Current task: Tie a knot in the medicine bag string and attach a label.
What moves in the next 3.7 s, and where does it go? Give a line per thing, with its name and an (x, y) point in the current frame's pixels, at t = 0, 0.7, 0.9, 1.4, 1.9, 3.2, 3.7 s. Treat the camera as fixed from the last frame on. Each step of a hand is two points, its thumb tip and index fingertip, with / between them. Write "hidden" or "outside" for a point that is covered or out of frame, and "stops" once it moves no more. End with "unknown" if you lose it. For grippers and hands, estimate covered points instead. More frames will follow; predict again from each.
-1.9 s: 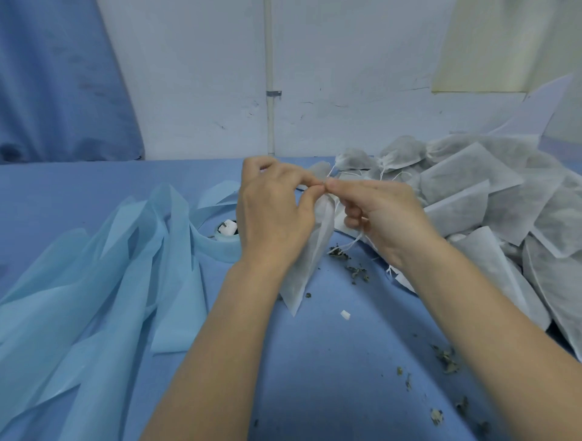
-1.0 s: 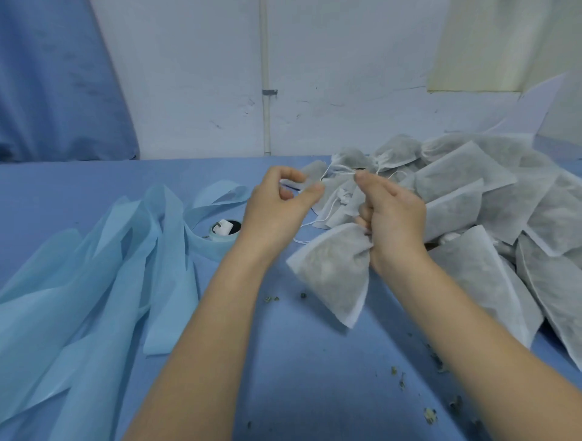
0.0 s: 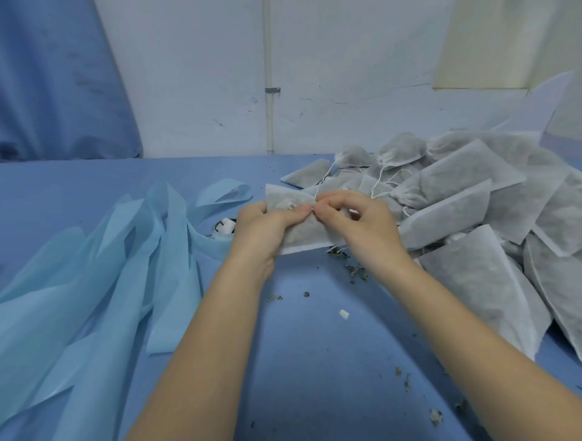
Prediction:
white drawstring medicine bag: (302, 221) (199, 205) (201, 206) (228, 213) (224, 216) (224, 194) (271, 209)
label roll with blue backing strip: (226, 229) (233, 235) (234, 233) (236, 242) (241, 242) (230, 246) (230, 246)
small white printed label: hidden hidden hidden hidden (248, 239) (245, 227) (268, 208)
left hand: (313, 212)/(308, 208) (187, 203)/(182, 202) (188, 202)/(186, 202) (211, 206)/(209, 205) (204, 212)/(197, 210) (216, 189)/(210, 186) (264, 205)/(273, 190)
right hand: (314, 204)/(312, 209) (232, 256)/(240, 211) (223, 253)/(227, 218) (214, 246)/(226, 221) (244, 243)/(249, 226) (243, 229)/(258, 227) (260, 207)/(278, 202)

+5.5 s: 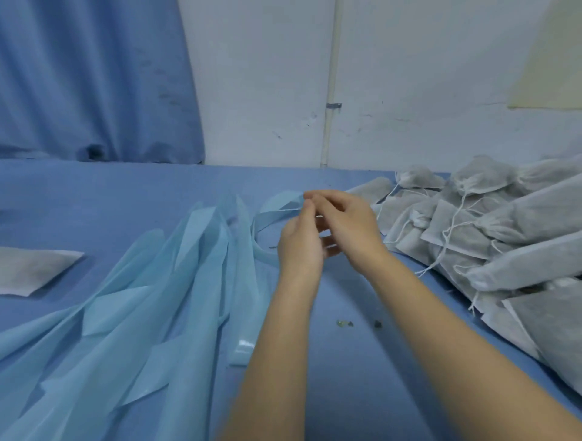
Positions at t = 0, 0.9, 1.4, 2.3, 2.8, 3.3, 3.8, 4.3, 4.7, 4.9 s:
white drawstring medicine bag: hidden hidden (358, 270) (321, 297) (313, 300) (325, 299) (336, 294) (334, 295) (331, 288) (340, 285)
left hand: (311, 200)/(325, 212) (331, 237)/(342, 216) (389, 227)/(376, 240) (392, 236)/(362, 249) (370, 234)/(359, 255) (381, 240)/(373, 261) (368, 227)/(369, 230) (365, 222)/(368, 233) (359, 220)/(368, 230) (383, 218)/(387, 229)
right hand: (310, 197)/(298, 196) (361, 213)/(352, 209) (412, 179)/(409, 179) (381, 220)/(379, 243) (387, 225)/(378, 221) (373, 216)/(383, 254) (403, 237)/(379, 214) (374, 252)/(342, 211) (365, 230)/(368, 231) (375, 225)/(374, 231)

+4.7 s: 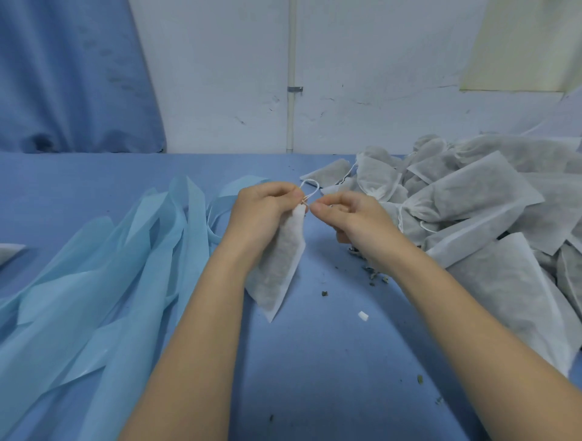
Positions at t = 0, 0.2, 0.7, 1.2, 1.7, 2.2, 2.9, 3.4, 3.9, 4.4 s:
white drawstring medicine bag: (277, 262) (284, 257) (279, 253) (289, 251) (298, 248) (321, 275) (343, 228) (322, 220) (284, 199) (236, 196)
left hand: (302, 195)/(308, 203) (320, 190)/(322, 201) (310, 189)/(311, 203) (315, 190)/(330, 183) (319, 175)/(322, 175) (295, 169)/(301, 174) (343, 232)/(332, 227) (323, 203)/(328, 205) (264, 185)/(271, 197) (212, 184)/(210, 200)
right hand: (310, 205)/(313, 207) (316, 199)/(318, 206) (321, 199)/(320, 203) (325, 191)/(323, 194) (323, 180)/(330, 193) (316, 181)/(327, 194) (390, 168)/(389, 177) (324, 194)/(325, 199) (324, 187)/(315, 181) (247, 242)/(252, 211)

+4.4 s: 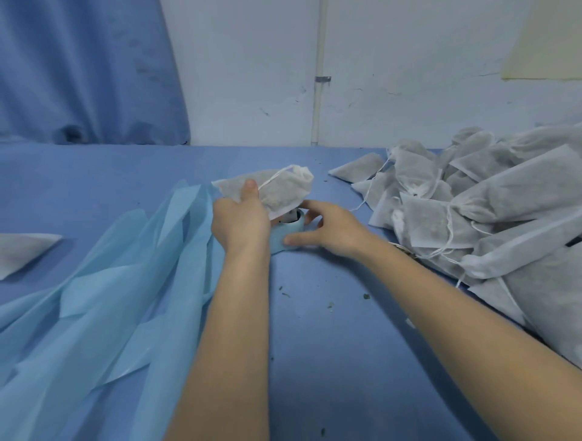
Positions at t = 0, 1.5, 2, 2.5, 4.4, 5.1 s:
white drawstring medicine bag: (271, 190) (285, 201) (289, 199) (343, 194) hidden hidden
white drawstring medicine bag: (537, 186) (537, 186) (537, 186) (537, 186) (537, 186) (511, 192)
label roll with blue backing strip: (288, 225) (297, 237) (301, 227) stops
small white printed label: hidden (303, 237) (293, 262) (343, 198) hidden hidden
left hand: (248, 177)/(243, 194) (262, 184)/(248, 200) (264, 183)/(251, 199) (333, 178)/(327, 178) (341, 183)/(350, 198) (398, 213)/(386, 221)
right hand: (282, 239)/(285, 206) (300, 234)/(312, 240) (284, 264)/(299, 261) (340, 195)/(351, 190) (339, 186)/(327, 173) (408, 218)/(399, 193)

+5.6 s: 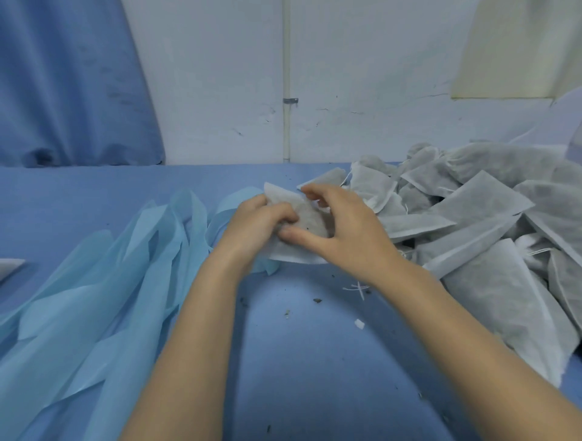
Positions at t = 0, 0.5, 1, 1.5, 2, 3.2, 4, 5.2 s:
white drawstring medicine bag: (298, 225) (292, 244) (302, 284) (274, 275) (275, 292) (303, 282) (298, 278) (305, 285)
left hand: (294, 215)/(293, 215) (274, 204)/(266, 192) (349, 232)/(331, 201) (330, 225)/(326, 229) (326, 212)/(319, 229) (316, 192)/(323, 207) (329, 200)/(338, 211) (320, 197)/(328, 213)
right hand: (280, 230)/(297, 189) (324, 195)/(339, 231) (323, 188)/(322, 224) (311, 200)/(303, 221) (330, 195)/(349, 218) (317, 214)/(296, 182) (337, 193)/(344, 207) (333, 203)/(328, 206)

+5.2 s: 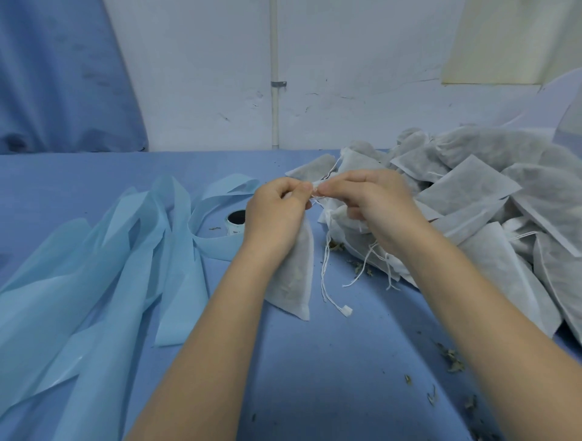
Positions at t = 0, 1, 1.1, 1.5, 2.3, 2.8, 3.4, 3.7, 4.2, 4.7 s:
white drawstring medicine bag: (292, 271) (309, 269) (310, 269) (303, 264) (348, 220) (329, 212) (305, 209) (268, 192) (200, 193) (221, 193)
left hand: (307, 181)/(315, 197) (306, 173)/(305, 178) (307, 171)/(306, 176) (310, 168)/(323, 178) (335, 215)/(345, 254) (321, 195)/(320, 203) (310, 193)/(308, 191) (263, 182)/(265, 178) (196, 183)/(193, 183) (211, 183)/(203, 187)
right hand: (321, 187)/(315, 190) (318, 180)/(315, 187) (318, 177)/(317, 184) (317, 170)/(312, 178) (392, 152)/(415, 187) (344, 172)/(344, 179) (313, 188)/(312, 191) (292, 177)/(295, 179) (256, 239)/(258, 211) (236, 242)/(254, 216)

